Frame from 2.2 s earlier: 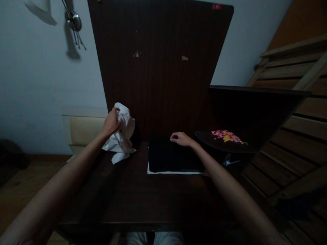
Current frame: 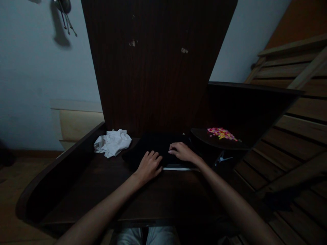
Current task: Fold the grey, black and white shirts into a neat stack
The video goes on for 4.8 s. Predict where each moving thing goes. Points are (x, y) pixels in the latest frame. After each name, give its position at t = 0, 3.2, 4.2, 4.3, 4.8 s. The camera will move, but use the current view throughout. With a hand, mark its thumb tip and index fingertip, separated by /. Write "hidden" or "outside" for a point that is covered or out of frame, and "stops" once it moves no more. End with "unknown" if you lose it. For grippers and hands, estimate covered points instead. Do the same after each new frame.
plain black shirt: (155, 147) (114, 127) (113, 140) stops
left hand: (161, 167)/(162, 161) (108, 120)/(104, 103) (145, 152)/(141, 143) (157, 151)/(150, 147) (156, 144)/(153, 134)
right hand: (170, 152)/(169, 153) (110, 142)/(117, 144) (165, 137)/(165, 141) (163, 130)/(162, 135) (162, 143)/(156, 142)

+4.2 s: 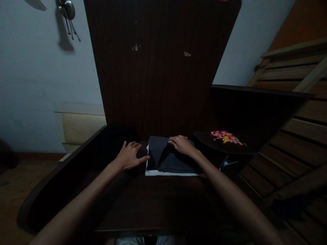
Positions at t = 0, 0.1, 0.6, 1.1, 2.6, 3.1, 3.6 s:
grey shirt: (173, 157) (174, 157) (173, 160) (161, 167) (148, 151) (162, 137) (133, 102)
left hand: (148, 157)/(143, 147) (159, 156)/(152, 151) (159, 149)/(156, 138) (132, 187)/(151, 164) (142, 121)/(146, 120) (163, 90)/(161, 78) (129, 103)/(133, 100)
right hand: (168, 142)/(167, 145) (165, 134)/(164, 139) (165, 148)/(159, 147) (180, 161)/(180, 156) (165, 143)/(167, 137) unknown

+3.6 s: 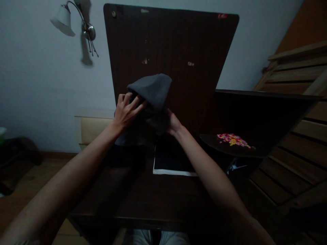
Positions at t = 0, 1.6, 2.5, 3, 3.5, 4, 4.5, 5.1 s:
grey shirt: (146, 108) (131, 157) stops
plain black shirt: (173, 157) (178, 149) (161, 151) (161, 153) (165, 152) (167, 164) (156, 153) (150, 122)
left hand: (141, 109)/(143, 105) (169, 160)/(160, 157) (128, 129)/(127, 130) (146, 144)/(149, 141) (165, 150)/(161, 157) (158, 151)/(159, 152) (144, 136)/(137, 133) (148, 117)/(143, 103)

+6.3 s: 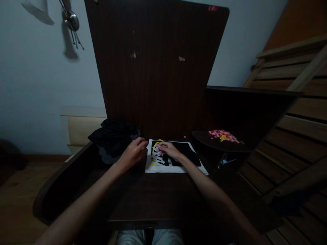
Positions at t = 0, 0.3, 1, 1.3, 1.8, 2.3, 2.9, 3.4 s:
black shirt with yellow and white print: (175, 153) (177, 153) (179, 152) (177, 151) (176, 152) (172, 139) (165, 156) (157, 147)
left hand: (142, 147)/(148, 144) (155, 163)/(158, 164) (163, 161)/(165, 163) (165, 164)/(165, 163) (160, 152)/(160, 153) (143, 121)/(143, 122) (166, 146)/(163, 150) (137, 116)/(133, 128)
right hand: (156, 148)/(156, 150) (156, 158)/(157, 159) (162, 160)/(164, 159) (165, 164)/(165, 163) (176, 157)/(173, 156) (181, 123)/(180, 125) (169, 127)/(170, 125) (177, 133)/(173, 131)

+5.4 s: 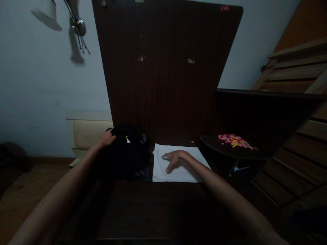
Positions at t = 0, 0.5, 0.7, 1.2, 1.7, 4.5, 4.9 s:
black shirt with yellow and white print: (123, 151) (129, 146) (130, 147) (124, 165) stops
white shirt: (179, 165) (179, 165) (179, 165) (179, 165) (179, 160) (127, 138) (129, 139)
left hand: (114, 132)/(117, 126) (143, 148)/(143, 141) (142, 146)/(142, 139) (134, 140)/(132, 131) unknown
right hand: (168, 173)/(161, 158) (181, 177)/(178, 173) (182, 183)/(178, 175) (190, 156)/(189, 155) (191, 130)/(188, 129) (157, 152)/(151, 144) (163, 160)/(160, 154)

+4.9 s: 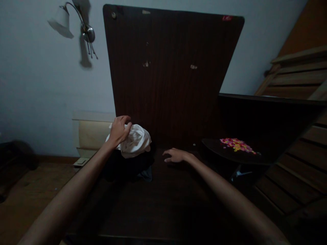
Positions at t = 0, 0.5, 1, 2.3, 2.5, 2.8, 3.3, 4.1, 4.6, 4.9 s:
left hand: (131, 124)/(132, 119) (136, 138)/(129, 128) (153, 174)/(158, 161) (164, 185)/(165, 172) stops
right hand: (165, 162)/(162, 156) (180, 166)/(178, 160) (182, 173)/(180, 167) (173, 184)/(171, 173) (173, 187)/(170, 174) stops

